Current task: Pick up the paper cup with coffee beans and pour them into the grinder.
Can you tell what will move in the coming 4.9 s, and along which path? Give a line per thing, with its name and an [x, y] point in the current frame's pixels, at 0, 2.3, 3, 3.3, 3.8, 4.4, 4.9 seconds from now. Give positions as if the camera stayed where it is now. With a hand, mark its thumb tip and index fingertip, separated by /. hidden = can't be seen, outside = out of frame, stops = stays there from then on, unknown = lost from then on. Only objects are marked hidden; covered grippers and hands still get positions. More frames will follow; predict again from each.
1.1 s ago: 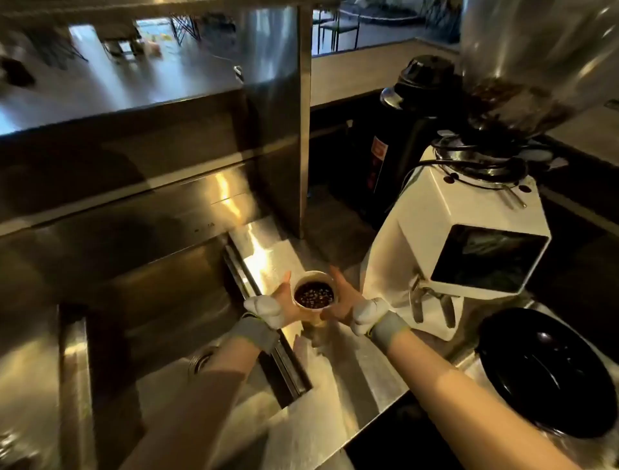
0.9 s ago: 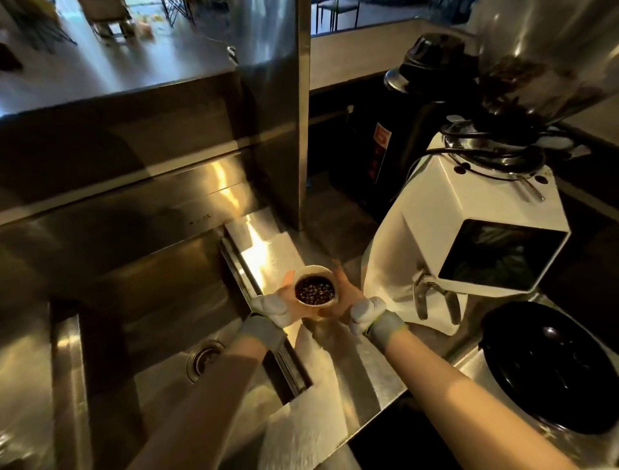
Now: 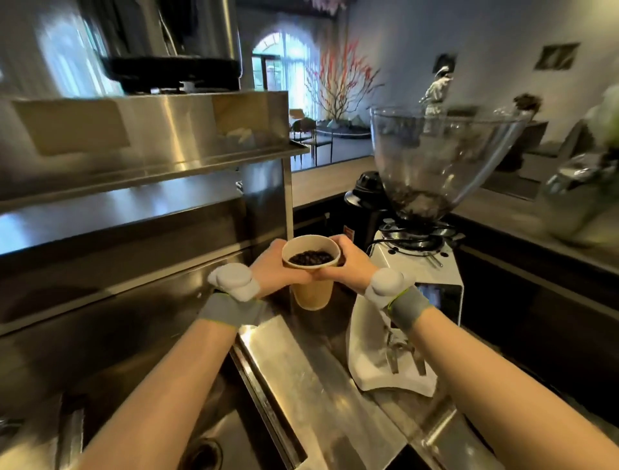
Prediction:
brown paper cup: [311, 271] [548, 37] [507, 53] [502, 55] [499, 54] [499, 49] [494, 55]
left hand: [314, 279]/[317, 258] [362, 128]/[376, 131] [359, 127]/[371, 135] [361, 127]/[374, 135] [369, 131]/[371, 142] [371, 133]/[382, 135] [369, 132]/[383, 135]
right hand: [308, 277]/[318, 245] [539, 68]/[524, 41] [486, 78]/[497, 25] [484, 81]/[492, 29] [483, 79]/[489, 24] [483, 71]/[487, 16] [480, 83]/[481, 25]

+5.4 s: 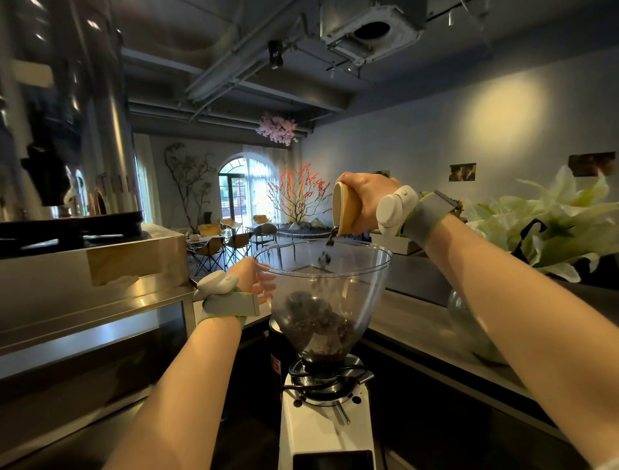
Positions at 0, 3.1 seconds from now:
brown paper cup: [350, 207] [335, 216]
left hand: [259, 269]/[269, 273] [266, 290]/[269, 284]
right hand: [342, 222]/[335, 185] [336, 227]/[327, 199]

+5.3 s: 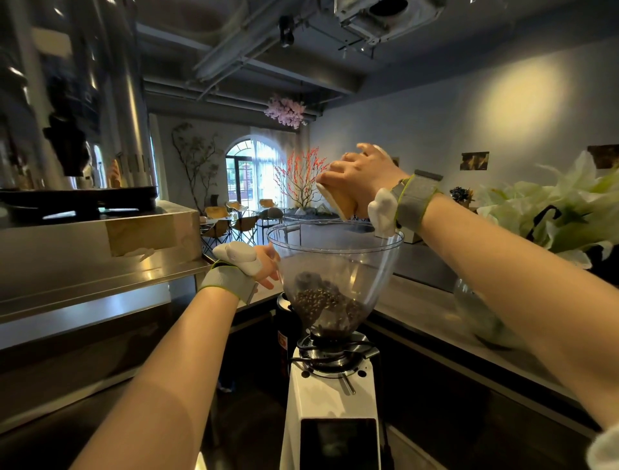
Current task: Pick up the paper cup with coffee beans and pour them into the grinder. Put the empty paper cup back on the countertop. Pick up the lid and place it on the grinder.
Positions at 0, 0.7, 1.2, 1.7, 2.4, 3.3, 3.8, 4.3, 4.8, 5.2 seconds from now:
brown paper cup: [341, 195] [296, 183] [208, 220] [188, 337] outside outside stops
left hand: [276, 269]/[280, 264] [276, 189]/[270, 171] [201, 233]/[186, 200] [184, 366]/[163, 316] outside outside outside outside outside outside
right hand: [340, 209]/[317, 176] [275, 173]/[297, 159] [175, 215]/[213, 181] [163, 357]/[200, 303] outside outside outside outside outside outside

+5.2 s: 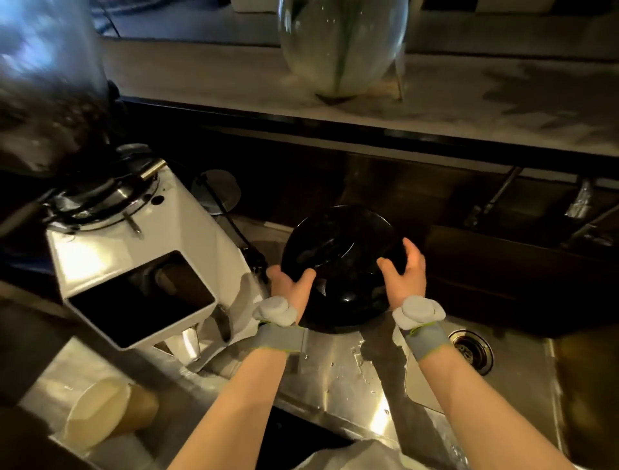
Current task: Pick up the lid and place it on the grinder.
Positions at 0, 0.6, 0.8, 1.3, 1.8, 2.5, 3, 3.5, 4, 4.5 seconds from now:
round black grinder lid: [343, 266] [331, 82] outside hidden hidden outside outside outside outside outside
left hand: [308, 270]/[282, 270] [259, 101]/[208, 70] outside unknown
right hand: [378, 257]/[402, 238] [406, 85]/[464, 36] outside unknown

